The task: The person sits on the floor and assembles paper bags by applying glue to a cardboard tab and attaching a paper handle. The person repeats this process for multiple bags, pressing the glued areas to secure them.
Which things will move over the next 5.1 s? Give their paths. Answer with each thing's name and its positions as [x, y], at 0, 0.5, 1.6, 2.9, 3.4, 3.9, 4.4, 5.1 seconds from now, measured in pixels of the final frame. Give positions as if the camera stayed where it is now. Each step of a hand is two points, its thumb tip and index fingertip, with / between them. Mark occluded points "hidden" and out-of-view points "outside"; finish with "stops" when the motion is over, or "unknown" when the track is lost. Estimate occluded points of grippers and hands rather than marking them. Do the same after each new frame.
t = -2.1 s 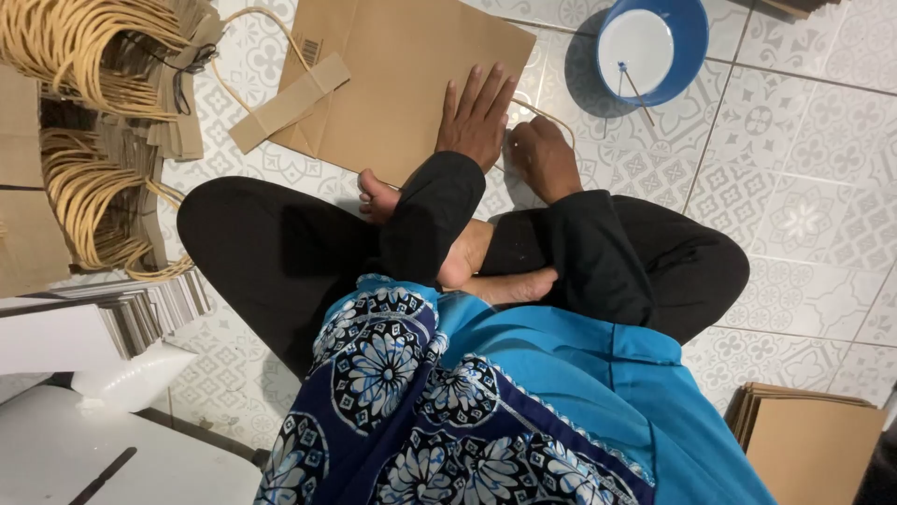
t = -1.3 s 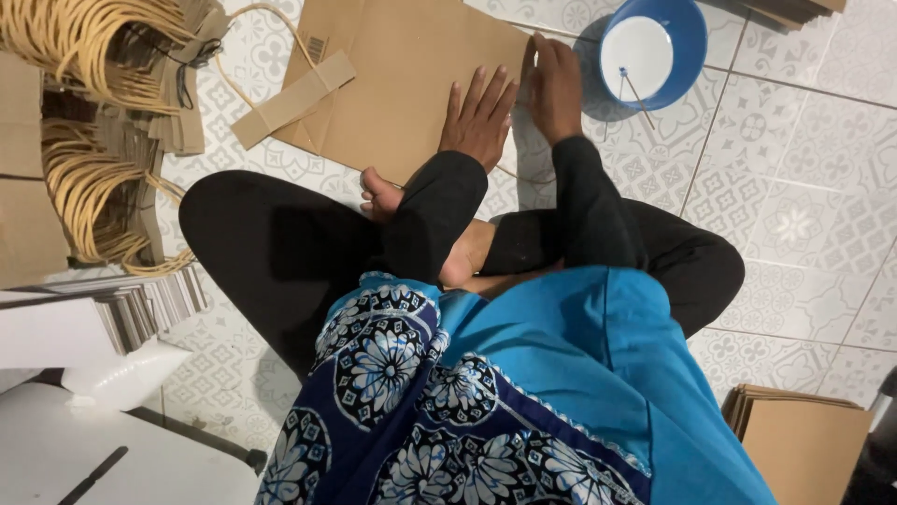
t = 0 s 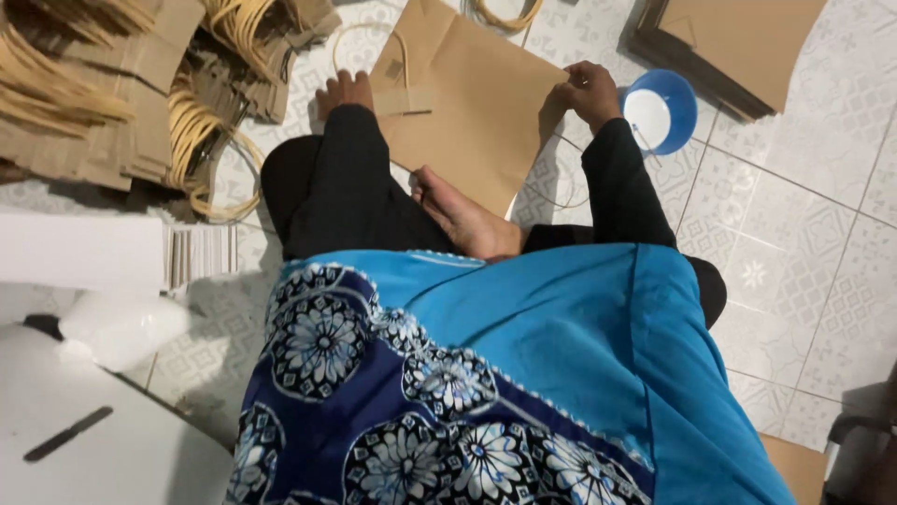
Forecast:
brown paper bag: [465, 101] [526, 56] [445, 103] stops
paper handle with cardboard tab: [381, 101] [376, 75] [577, 192] [560, 161] [565, 160] [568, 161] [564, 163] [550, 166]
thin glue brush with blue tip: [642, 140] [642, 140] [642, 140] [632, 149] [636, 146] [634, 145] [633, 150] [616, 145]
left hand: [360, 91]/[359, 84] [356, 90]/[349, 75] [492, 191]/[491, 171] [489, 191]/[494, 174] [490, 191]/[494, 175] [490, 192]/[497, 178] [490, 191]/[495, 175] [487, 186]/[490, 168]
right hand: [560, 88]/[563, 78] [651, 82]/[638, 66] [554, 180]/[554, 179] [641, 155]/[637, 159] [643, 163]/[641, 160] [643, 154]/[638, 161] [637, 160]/[643, 169] [636, 156]/[630, 153]

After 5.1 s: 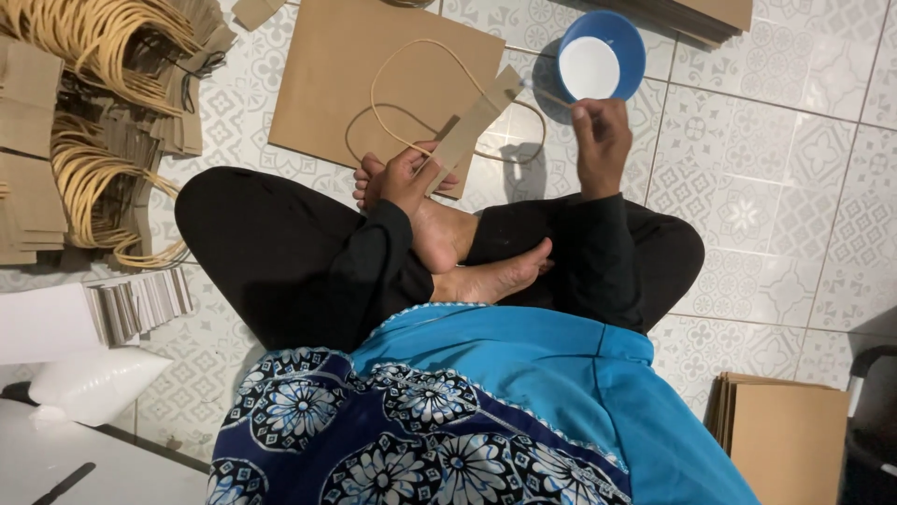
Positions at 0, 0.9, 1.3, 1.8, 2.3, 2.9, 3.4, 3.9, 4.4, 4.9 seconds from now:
thin glue brush with blue tip: [551, 97] [512, 118] [550, 90] [504, 126] [540, 98] [506, 127] [562, 86] [516, 117] [563, 82] [508, 124]
right hand: [577, 106]/[573, 104] [536, 122]/[534, 120] [574, 106]/[568, 102] [527, 129]/[527, 126] [565, 109]/[561, 106] [530, 131]/[530, 128] [583, 103]/[578, 99] [540, 121]/[538, 117] [592, 105]/[584, 99] [531, 132]/[528, 128]

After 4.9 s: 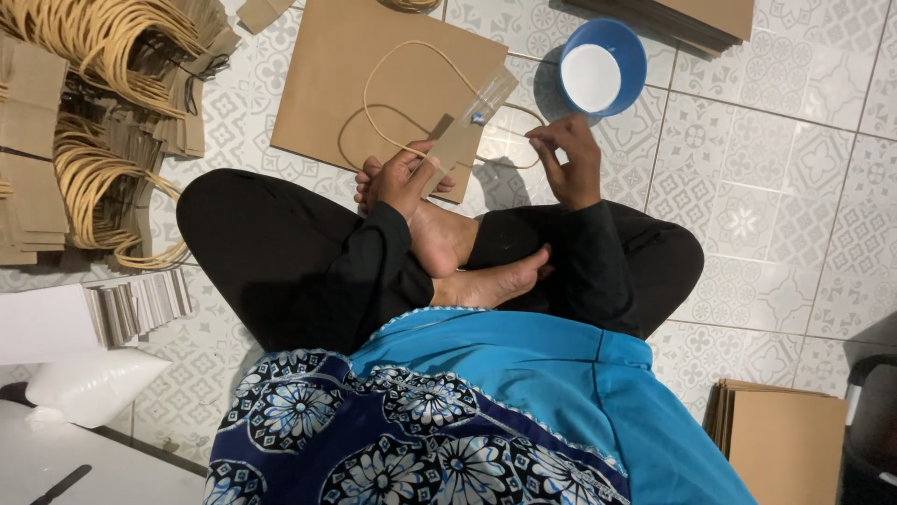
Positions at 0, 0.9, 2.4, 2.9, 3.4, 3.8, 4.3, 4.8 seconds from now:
thin glue brush with blue tip: [507, 129] [544, 99] [529, 106] [509, 122] [555, 90] [526, 114] [558, 90] [479, 136]
right hand: [530, 138]/[527, 134] [567, 114]/[562, 112] [552, 118]/[548, 115] [532, 132]/[531, 127] [577, 110]/[574, 105] [550, 121]/[547, 120] [581, 111]/[576, 105] [503, 145]/[500, 141]

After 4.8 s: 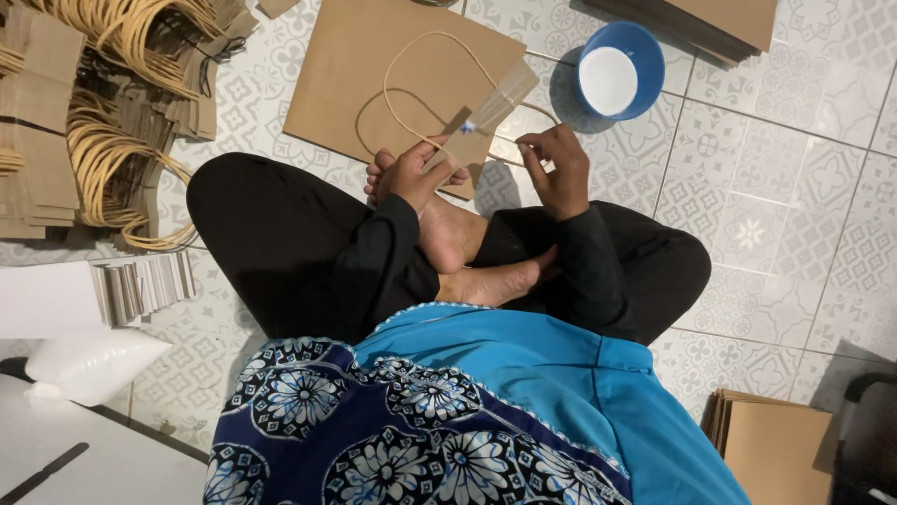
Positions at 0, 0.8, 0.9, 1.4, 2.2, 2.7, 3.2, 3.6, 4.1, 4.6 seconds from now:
thin glue brush with blue tip: [498, 136] [478, 154] [487, 147] [514, 118] [505, 132] [515, 124] [491, 147] [519, 119] [481, 154] [506, 138]
right hand: [521, 146]/[518, 142] [500, 159]/[498, 156] [509, 152]/[508, 148] [537, 133]/[534, 130] [526, 143]/[525, 138] [535, 137]/[533, 135] [514, 152]/[511, 148] [539, 138]/[535, 133] [507, 165]/[503, 163] [530, 147]/[527, 144]

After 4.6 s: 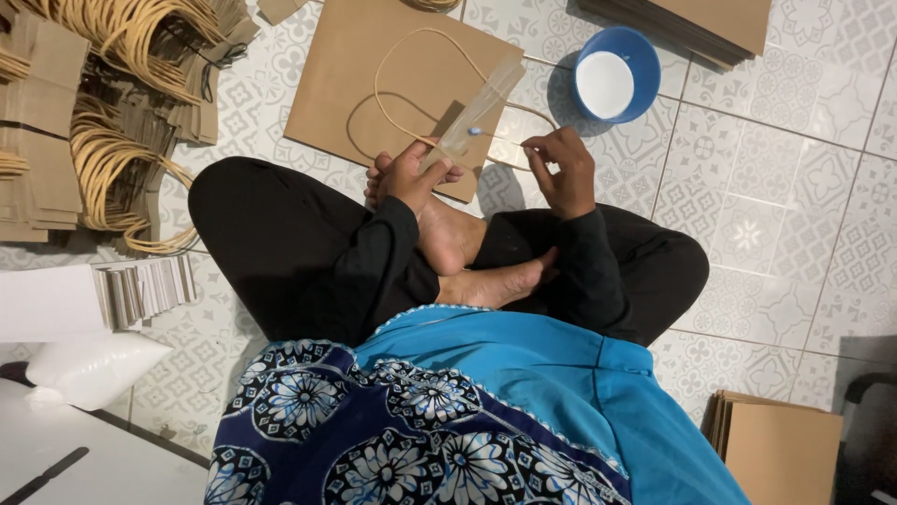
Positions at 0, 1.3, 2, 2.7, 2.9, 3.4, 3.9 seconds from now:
thin glue brush with blue tip: [503, 139] [494, 140] [495, 143] [493, 146] [487, 157] [511, 130] [507, 128]
left hand: [444, 161]/[439, 141] [442, 162]/[440, 142] [443, 162]/[438, 142] [442, 161]/[438, 141] [441, 162]/[437, 141] [443, 163]/[440, 141] [432, 146]/[441, 138]
right hand: [526, 149]/[524, 145] [517, 156]/[510, 149] [519, 152]/[518, 148] [517, 158]/[512, 151] [509, 165]/[505, 159] [533, 144]/[531, 138] [528, 145]/[527, 136]

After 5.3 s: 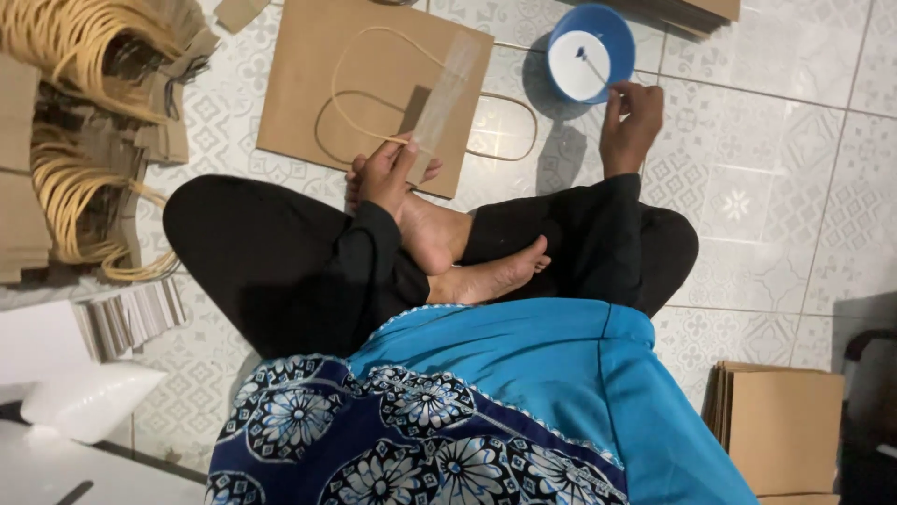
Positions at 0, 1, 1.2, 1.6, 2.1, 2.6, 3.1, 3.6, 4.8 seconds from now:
paper handle with cardboard tab: [442, 104] [426, 99] [429, 95] [428, 91] [421, 89] [432, 94] stops
thin glue brush with blue tip: [597, 73] [584, 99] [587, 97] [614, 65] [445, 152] [446, 139] [436, 153] [447, 134] [444, 149]
left hand: [412, 149]/[418, 138] [412, 149]/[417, 122] [415, 146]/[418, 120] [405, 137]/[410, 112] [391, 130]/[404, 104] [392, 130]/[412, 106] stops
right hand: [613, 95]/[614, 88] [599, 111]/[597, 111] [604, 111]/[599, 109] [624, 96]/[620, 90] [476, 160]/[472, 155] [475, 150]/[471, 143] [469, 162]/[460, 152] [473, 151]/[471, 143] [473, 160]/[469, 151]

